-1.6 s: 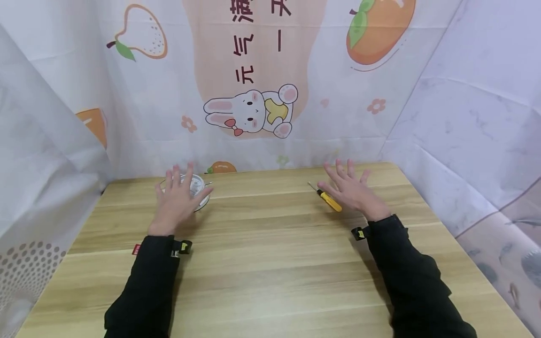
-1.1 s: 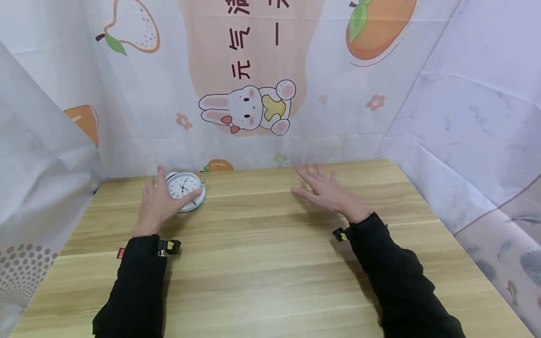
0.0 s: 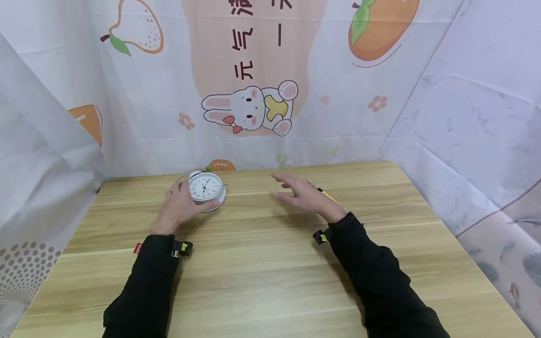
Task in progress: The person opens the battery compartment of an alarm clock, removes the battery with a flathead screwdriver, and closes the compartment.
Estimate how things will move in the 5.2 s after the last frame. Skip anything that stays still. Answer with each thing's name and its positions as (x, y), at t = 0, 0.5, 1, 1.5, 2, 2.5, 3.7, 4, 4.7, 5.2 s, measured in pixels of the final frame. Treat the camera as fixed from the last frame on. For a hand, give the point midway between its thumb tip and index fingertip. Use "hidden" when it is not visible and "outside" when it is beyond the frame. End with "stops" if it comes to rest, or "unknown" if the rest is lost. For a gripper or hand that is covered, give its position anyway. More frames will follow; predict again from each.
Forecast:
white twin-bell alarm clock: (205, 191) (221, 192) (245, 196) (264, 207) (267, 213) (267, 214) (266, 198) (266, 198) (265, 198) (265, 193)
left hand: (204, 192) (222, 192) (246, 197) (265, 208) (266, 210) (264, 209) (263, 198) (263, 198) (265, 191) (265, 190)
right hand: (277, 184) (273, 182) (274, 182) (273, 189) (272, 202) (275, 195) (278, 178) (277, 178) (274, 182) (274, 184)

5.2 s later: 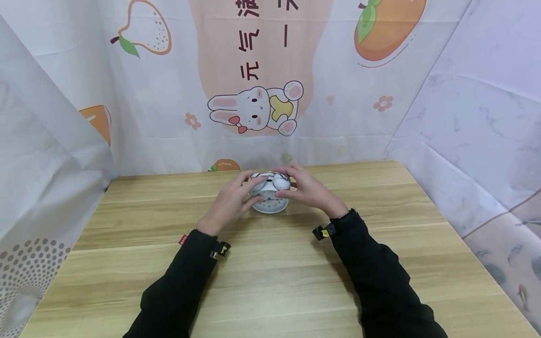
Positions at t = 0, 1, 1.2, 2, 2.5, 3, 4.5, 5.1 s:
white twin-bell alarm clock: (270, 192) (272, 195) (272, 197) (274, 199) (273, 201) (274, 203) (274, 209) (273, 210)
left hand: (270, 189) (268, 198) (266, 201) (270, 206) (270, 203) (272, 210) (274, 201) (272, 202)
right hand: (279, 184) (283, 192) (282, 196) (283, 199) (283, 204) (286, 210) (281, 198) (277, 196)

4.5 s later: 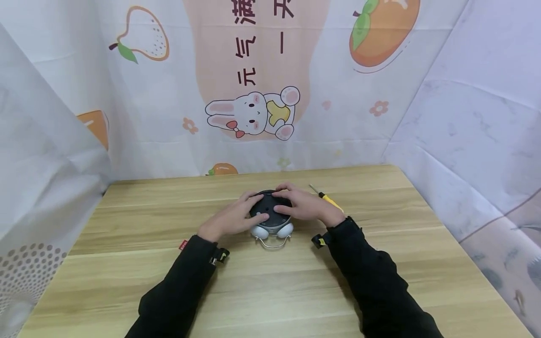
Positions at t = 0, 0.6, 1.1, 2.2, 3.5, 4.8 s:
black battery cover: (270, 195) (269, 197) (269, 198) (270, 198) (300, 182) (310, 195)
right hand: (278, 202) (274, 200) (273, 200) (275, 201) (308, 182) (317, 192)

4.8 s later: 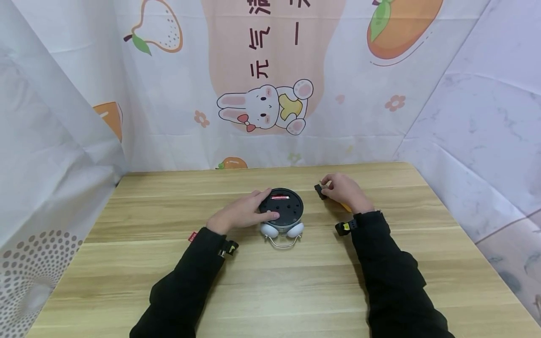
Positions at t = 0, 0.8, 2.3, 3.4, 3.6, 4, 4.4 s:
yellow-handled screwdriver: hidden (338, 196) (338, 196) (338, 181) (336, 180) (330, 181) (323, 181)
right hand: (328, 189) (338, 197) (343, 199) (339, 181) (338, 180) (332, 180) (327, 180)

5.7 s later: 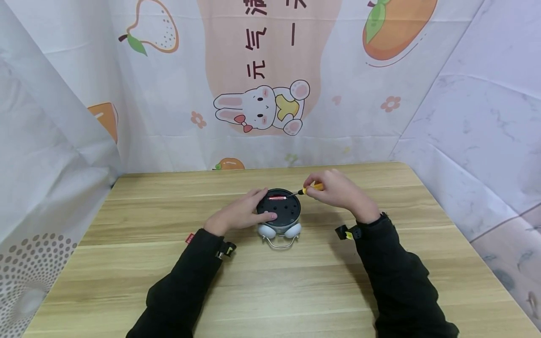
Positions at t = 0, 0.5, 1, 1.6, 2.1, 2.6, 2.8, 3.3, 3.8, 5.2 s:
yellow-handled screwdriver: (309, 190) (308, 191) (305, 190) (300, 193) (310, 194) (310, 193) (310, 192) (310, 190) (310, 192) (334, 184)
right hand: (311, 189) (307, 193) (302, 195) (305, 195) (311, 195) (312, 195) (312, 194) (312, 192) (313, 193) (338, 182)

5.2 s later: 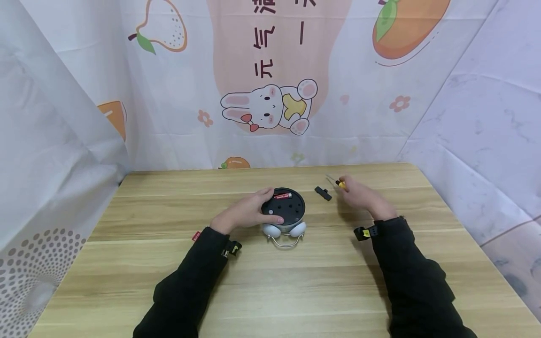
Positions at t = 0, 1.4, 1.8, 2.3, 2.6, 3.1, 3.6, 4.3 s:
yellow-handled screwdriver: (341, 185) (347, 200) stops
right hand: (345, 183) (350, 198) (341, 182) (304, 189) (299, 196) (297, 200) stops

